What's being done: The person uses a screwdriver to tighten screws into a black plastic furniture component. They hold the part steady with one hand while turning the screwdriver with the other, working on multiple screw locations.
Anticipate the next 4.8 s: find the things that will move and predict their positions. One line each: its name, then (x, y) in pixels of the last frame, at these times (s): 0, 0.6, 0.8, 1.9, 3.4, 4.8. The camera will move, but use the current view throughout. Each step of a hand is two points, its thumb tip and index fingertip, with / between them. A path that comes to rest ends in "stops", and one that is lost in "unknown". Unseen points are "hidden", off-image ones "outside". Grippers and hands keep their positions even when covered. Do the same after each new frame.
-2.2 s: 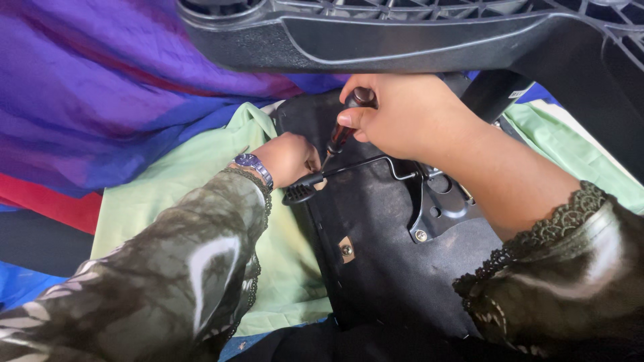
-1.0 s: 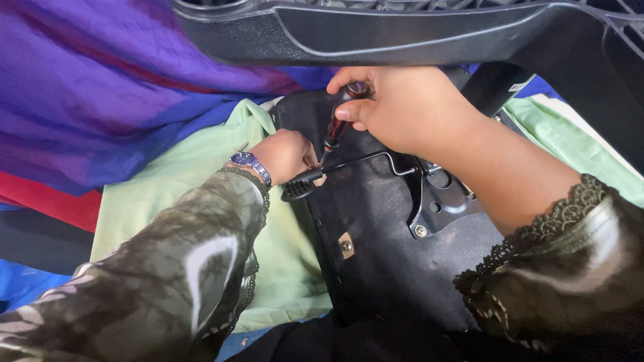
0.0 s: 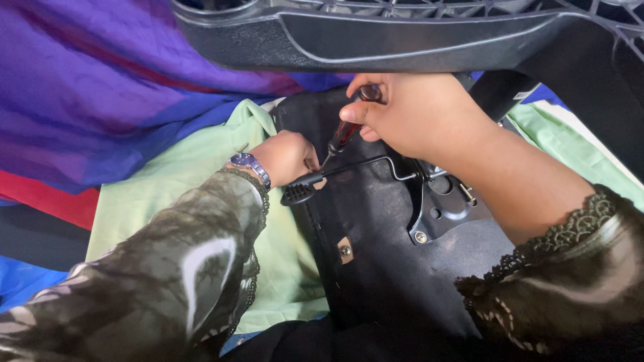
screwdriver with dark red handle: (343, 132) (342, 124) (337, 128) (339, 130) (330, 134) (338, 133)
right hand: (344, 114)/(356, 103) (340, 109)/(330, 72) (341, 120)/(339, 99) (330, 109)/(359, 114) (327, 131)/(329, 105) (338, 122)/(334, 101)

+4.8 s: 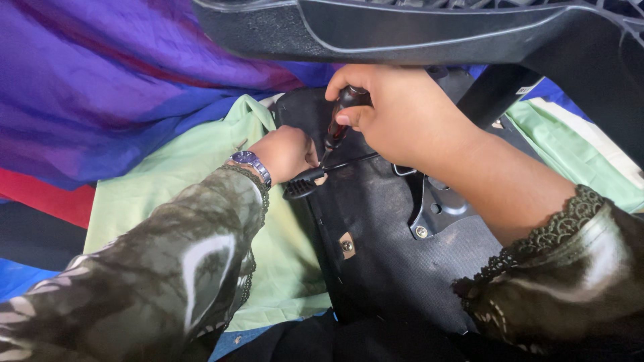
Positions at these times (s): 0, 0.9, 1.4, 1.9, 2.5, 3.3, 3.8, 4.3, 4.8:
left hand: (321, 175)/(308, 165) (317, 172)/(311, 165) (311, 165)/(324, 159) (315, 167)/(314, 159) (318, 170)/(319, 162) (318, 165)/(321, 162) (317, 159)/(317, 163) (318, 177)/(316, 163) (313, 170)/(309, 166)
right hand: (338, 116)/(334, 95) (334, 111)/(351, 103) (326, 117)/(342, 105) (323, 112)/(352, 95) (320, 109)/(328, 87) (338, 98)/(332, 75) (327, 107)/(349, 98) (338, 117)/(319, 87) (324, 124)/(339, 109)

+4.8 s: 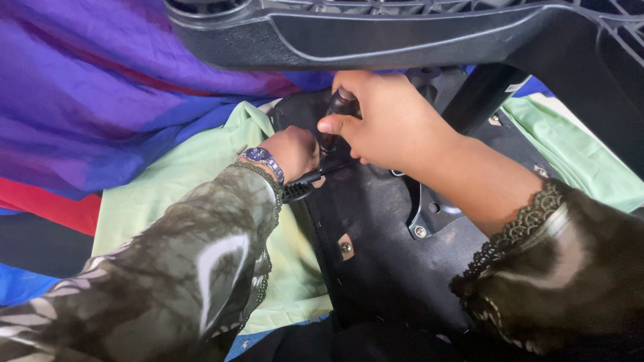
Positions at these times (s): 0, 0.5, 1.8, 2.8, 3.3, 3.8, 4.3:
right hand: (323, 126)/(337, 111) (331, 122)/(313, 92) (333, 113)/(339, 78) (319, 112)/(344, 87) (343, 118)/(332, 95) (324, 122)/(337, 109) (339, 130)/(342, 118)

